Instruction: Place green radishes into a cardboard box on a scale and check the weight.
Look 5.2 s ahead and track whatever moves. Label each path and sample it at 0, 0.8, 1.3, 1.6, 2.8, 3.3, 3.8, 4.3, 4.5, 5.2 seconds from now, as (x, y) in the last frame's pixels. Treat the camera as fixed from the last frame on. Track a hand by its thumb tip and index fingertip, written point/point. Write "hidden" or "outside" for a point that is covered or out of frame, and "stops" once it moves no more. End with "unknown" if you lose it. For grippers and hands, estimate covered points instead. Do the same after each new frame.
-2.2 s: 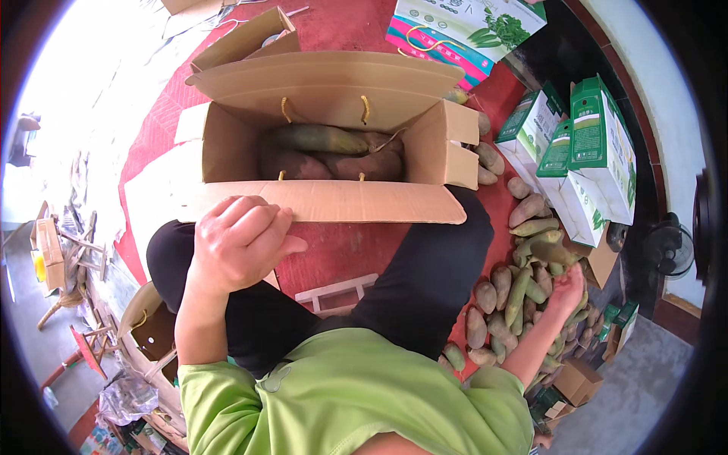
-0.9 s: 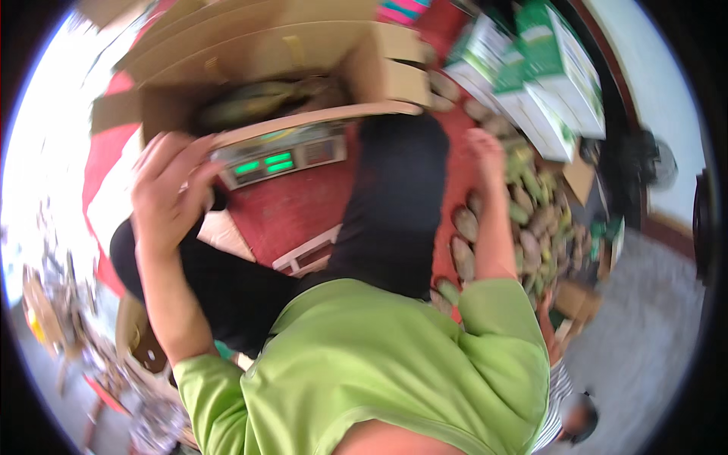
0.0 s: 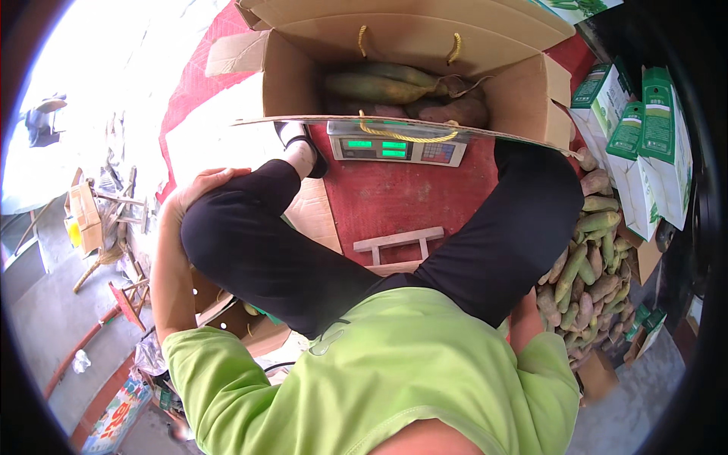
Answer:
long green radish: (571, 271) (571, 271) (571, 271) (571, 271) (571, 271) (569, 263) (571, 263) (578, 236) (614, 199) (503, 90)
left hand: (236, 168)/(252, 174) (262, 161)/(277, 163) (254, 168)/(264, 168) (226, 170)/(235, 169) (202, 101)/(217, 84) (253, 96)/(261, 81) (288, 95)/(290, 86) (375, 166)/(368, 157) (372, 173)/(365, 158) (370, 166)/(366, 151)
right hand: (495, 243)/(489, 240) (478, 248)/(476, 244) (485, 272)/(482, 268) (495, 285)/(493, 281) (538, 275)/(539, 271) (550, 277)/(566, 279) (550, 265)/(553, 270) (574, 253)/(570, 252) (611, 235)/(613, 221) (520, 77)/(507, 56)

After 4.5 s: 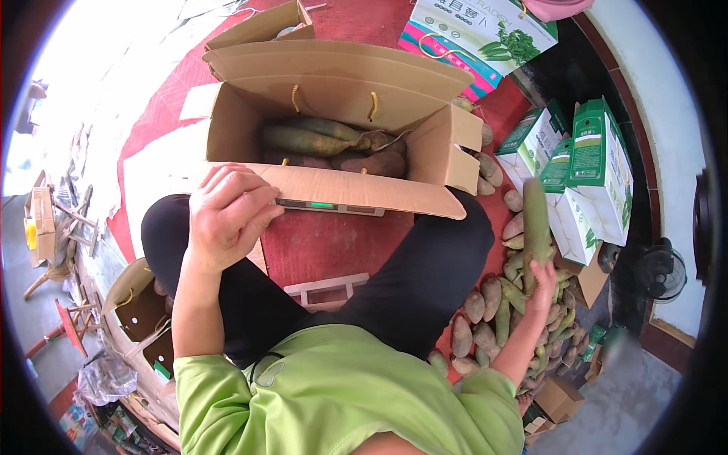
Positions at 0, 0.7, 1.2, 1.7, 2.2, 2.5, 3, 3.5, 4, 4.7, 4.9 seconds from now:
long green radish: (536, 227) (408, 138) (354, 129) stops
left hand: (279, 207)/(272, 193) (277, 201)/(273, 188) (270, 186)/(266, 173) (264, 168)/(261, 155) (251, 158)/(251, 143) (225, 153)/(234, 137) (223, 148)/(229, 132) (200, 138)/(204, 125) (209, 151)/(217, 137) (242, 159)/(238, 131) (240, 159)/(240, 132)
right hand: (535, 262)/(538, 249) (421, 125)/(412, 107) (472, 114)/(468, 95) (448, 283)/(450, 281) (422, 308)/(420, 310) (405, 299)/(403, 298) (404, 314)/(401, 314) (420, 343)/(418, 343) (391, 352)/(400, 342) (400, 352)/(408, 343) (408, 336)/(418, 329)

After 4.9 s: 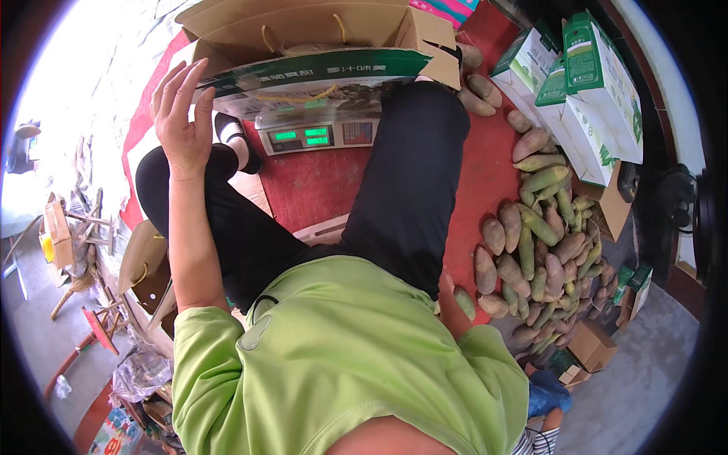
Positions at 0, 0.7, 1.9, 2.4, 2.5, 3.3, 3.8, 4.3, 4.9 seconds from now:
cardboard radish box with green end flaps: (169, 313) (169, 313) (169, 313) (169, 313) (169, 313) (169, 313) (169, 313) (198, 306) (202, 306)
left hand: (208, 82)/(205, 59) (246, 107)/(233, 106) (242, 99)/(228, 94) (237, 91)/(227, 78) (235, 91)/(225, 75) (156, 144)/(147, 131) (196, 298)/(195, 303) (253, 273)/(248, 271) (257, 274)/(255, 275)
right hand: (432, 277)/(442, 269) (447, 231)/(458, 222) (378, 19)/(389, 3) (430, 15)/(431, 7) (430, 14)/(431, 5) (445, 12)/(446, 7) (438, 1)/outside (437, 3)/outside (429, 3)/outside

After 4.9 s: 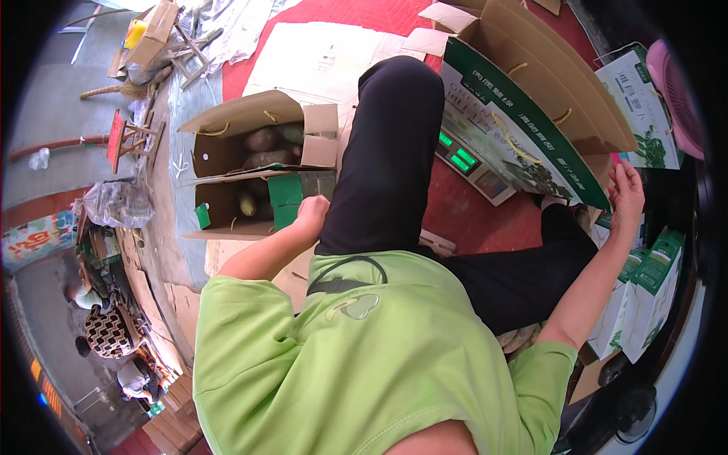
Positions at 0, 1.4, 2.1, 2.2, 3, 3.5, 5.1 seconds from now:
cardboard radish box with green end flaps: (259, 202) (241, 246) (240, 260) (239, 268) (177, 223) stops
cardboard radish box with yellow handles: (258, 139) (258, 139) (258, 139) (258, 139) (262, 132) (260, 139) (253, 227)
left hand: (323, 215)/(320, 213) (215, 191)/(204, 182) (189, 240)/(187, 240) (183, 248)/(181, 248) (333, 160)/(330, 137) (326, 150)/(322, 146) (267, 275)/(266, 276)
right hand: (622, 168)/(622, 163) (618, 170)/(619, 164) (618, 173)/(619, 167) (616, 171)/(617, 165) (610, 172)/(612, 166) (606, 169)/(607, 162) (605, 167)/(606, 157)

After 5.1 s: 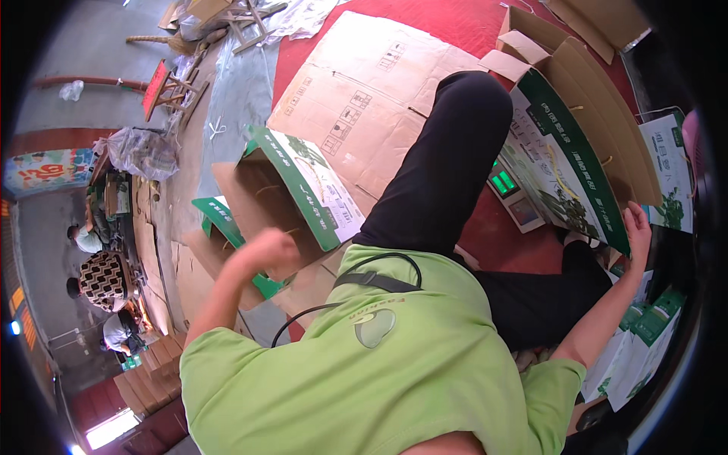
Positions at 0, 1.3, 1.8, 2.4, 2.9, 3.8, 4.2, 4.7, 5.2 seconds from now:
large green-and-white cardboard box with yellow handles: (569, 148) (569, 148) (581, 147) (575, 108) outside (322, 148) (456, 172) stops
left hand: (292, 257)/(289, 258) (271, 80)/(268, 60) (554, 128)/(559, 129) (526, 80)/(526, 80) (348, 5)/(346, 2) (229, 147)/(232, 137) (340, 94)/(352, 84) (576, 185)/(586, 187) (561, 192)/(568, 192)
right hand: (629, 211)/(631, 203) (639, 232)/(642, 230) (652, 193)/(661, 185) (652, 130)/(658, 131) outside (352, 99)/(358, 96) (613, 122)/(609, 119) (647, 299)/(653, 310) (629, 342)/(622, 364)

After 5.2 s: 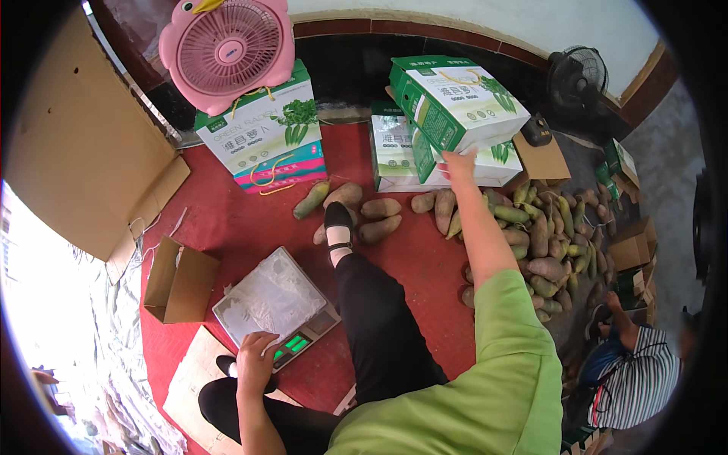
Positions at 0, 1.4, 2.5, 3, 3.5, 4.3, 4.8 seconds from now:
empty green-and-white radish gift box: (458, 102) (459, 114) (309, 161) (220, 308) (233, 320) (245, 310) (235, 313)
left hand: (277, 347)/(277, 338) (283, 356)/(281, 345) (245, 371)/(209, 346) (220, 383)/(217, 382) (230, 374)/(229, 368) (218, 367)/(213, 360) (208, 368)/(203, 362)
right hand: (445, 154)/(473, 148) (400, 121)/(410, 114) (396, 152)/(391, 164) (274, 246)/(280, 260) (302, 249)/(299, 239) (468, 371)/(469, 372) (458, 396)/(459, 397)

